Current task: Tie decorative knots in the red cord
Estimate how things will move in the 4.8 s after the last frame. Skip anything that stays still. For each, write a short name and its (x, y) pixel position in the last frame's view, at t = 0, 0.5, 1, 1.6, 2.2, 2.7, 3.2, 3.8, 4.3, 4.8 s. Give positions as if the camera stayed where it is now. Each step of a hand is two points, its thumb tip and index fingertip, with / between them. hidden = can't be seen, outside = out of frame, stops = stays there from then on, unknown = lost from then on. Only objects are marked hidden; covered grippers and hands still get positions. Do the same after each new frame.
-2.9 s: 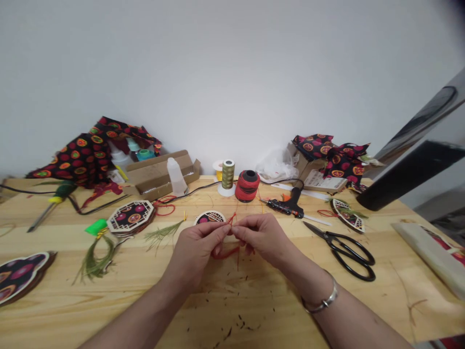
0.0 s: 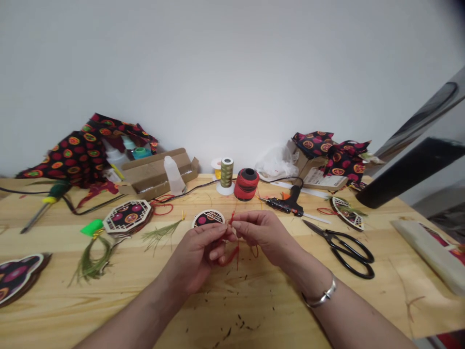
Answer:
red cord: (231, 224) (234, 223) (236, 224) (243, 224) (246, 222) (235, 226) (233, 223) (232, 228) stops
left hand: (228, 226)/(233, 233) (226, 221)/(234, 233) (234, 231)/(240, 243) (248, 252)/(245, 272) (234, 291)/(234, 308) (232, 228)/(237, 218) (231, 227)/(233, 218) (231, 226)/(233, 224) (232, 228)/(232, 219) (233, 226)/(233, 225)
right hand: (233, 222)/(229, 228) (234, 223)/(233, 230) (238, 219)/(238, 225) (247, 208)/(249, 217) (252, 204)/(257, 213) (232, 221)/(235, 226) (232, 225)/(232, 230) (229, 231)/(232, 239) stops

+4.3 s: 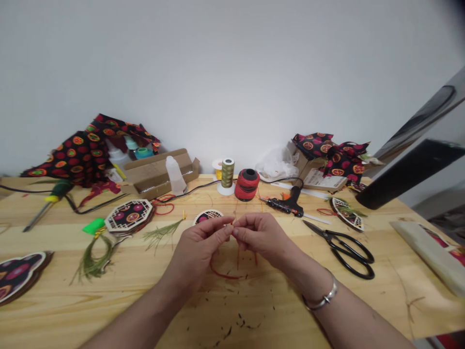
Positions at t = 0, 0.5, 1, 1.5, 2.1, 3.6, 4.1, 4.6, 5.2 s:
red cord: (232, 227) (232, 227) (227, 227) (223, 230) (223, 239) (232, 228) stops
left hand: (232, 228)/(232, 219) (233, 226)/(233, 225) (226, 220)/(227, 221) (225, 219)/(225, 225) (232, 225)/(232, 226) (235, 229)/(238, 230) (233, 227)/(235, 233) (232, 230)/(233, 230) (229, 230)/(231, 228)
right hand: (231, 231)/(233, 238) (230, 231)/(232, 236) (237, 223)/(241, 234) (225, 255)/(226, 259) (231, 225)/(227, 223) (235, 220)/(237, 225) (237, 218)/(239, 225) stops

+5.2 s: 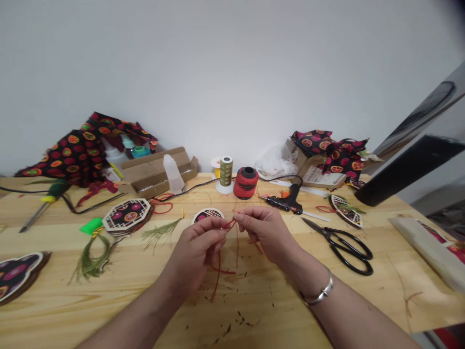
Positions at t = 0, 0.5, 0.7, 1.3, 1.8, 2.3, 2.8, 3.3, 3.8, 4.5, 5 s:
red cord: (231, 224) (231, 225) (231, 225) (231, 224) (231, 225) (230, 225) (231, 225) (232, 225) (237, 223) (241, 225) (247, 226)
left hand: (227, 228)/(229, 226) (227, 224)/(229, 224) (226, 223)/(228, 223) (229, 225)/(230, 227) (227, 224)/(230, 225) (227, 224)/(229, 225) (228, 224)/(230, 227) (231, 226)/(232, 232) (235, 233)/(236, 234) (240, 247)/(244, 252) (247, 267)/(245, 282)
right hand: (236, 215)/(239, 226) (235, 215)/(239, 225) (235, 215)/(239, 226) (236, 215)/(239, 226) (237, 213)/(239, 226) (236, 214)/(239, 226) (236, 214)/(240, 227) (237, 214)/(239, 227) (240, 211)/(241, 222) (245, 205)/(247, 218) (249, 201)/(252, 216)

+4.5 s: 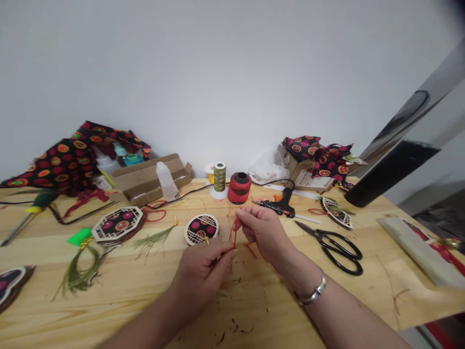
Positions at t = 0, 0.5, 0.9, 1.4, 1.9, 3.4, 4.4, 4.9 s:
red cord: (235, 231) (240, 231) (240, 232) (229, 232) (228, 230) (222, 230) (216, 225) (222, 228)
left hand: (234, 253)/(237, 257) (241, 273)/(239, 289) unknown
right hand: (237, 210)/(240, 223) (241, 207)/(245, 222) (241, 206)/(247, 220) (229, 221)/(232, 231) (226, 225)/(228, 231) (229, 220)/(230, 235) (221, 261)/(218, 267) (223, 227)/(223, 228)

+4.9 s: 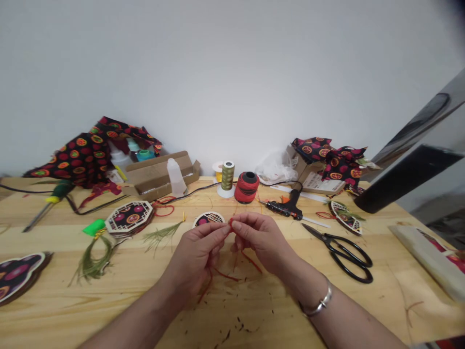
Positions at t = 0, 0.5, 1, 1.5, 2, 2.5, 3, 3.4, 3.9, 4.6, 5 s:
left hand: (231, 227)/(232, 230) (236, 231)/(237, 232) (235, 230)/(238, 232) (234, 229)/(236, 230) (234, 229)/(234, 231) (230, 226)/(229, 227) (229, 225)/(230, 228) (232, 227)/(232, 232) (232, 229)/(233, 235) (230, 227)/(232, 228) (240, 238)/(238, 251)
right hand: (233, 225)/(232, 226) (234, 226)/(235, 228) (234, 225)/(238, 229) (235, 223)/(236, 232) (232, 228)/(231, 226) (232, 227)/(234, 231) (232, 224)/(228, 226) (231, 229)/(234, 229) (232, 228)/(235, 233) (240, 220)/(239, 228) (242, 220)/(240, 226)

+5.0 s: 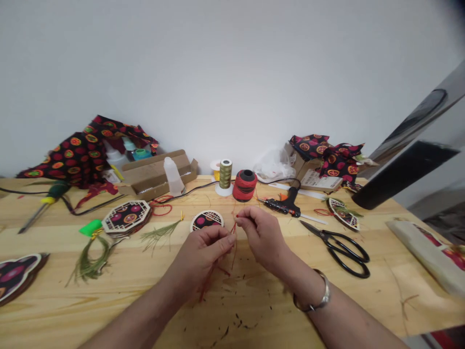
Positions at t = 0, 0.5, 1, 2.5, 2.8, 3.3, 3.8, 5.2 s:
red cord: (235, 228) (237, 229) (233, 236) (236, 238) (233, 231) (226, 225) (222, 226) (231, 232)
left hand: (237, 236)/(236, 249) (237, 245)/(241, 256) (219, 227)/(219, 237) (231, 233)/(233, 234) (230, 228)/(230, 230) (224, 220)/(225, 226) (222, 222)/(222, 226) (231, 228)/(235, 233)
right hand: (239, 218)/(237, 224) (236, 216)/(241, 225) (235, 217)/(242, 226) (231, 228)/(233, 233) (235, 219)/(229, 229) (230, 227)/(232, 238) (225, 258)/(223, 264) (231, 224)/(233, 229)

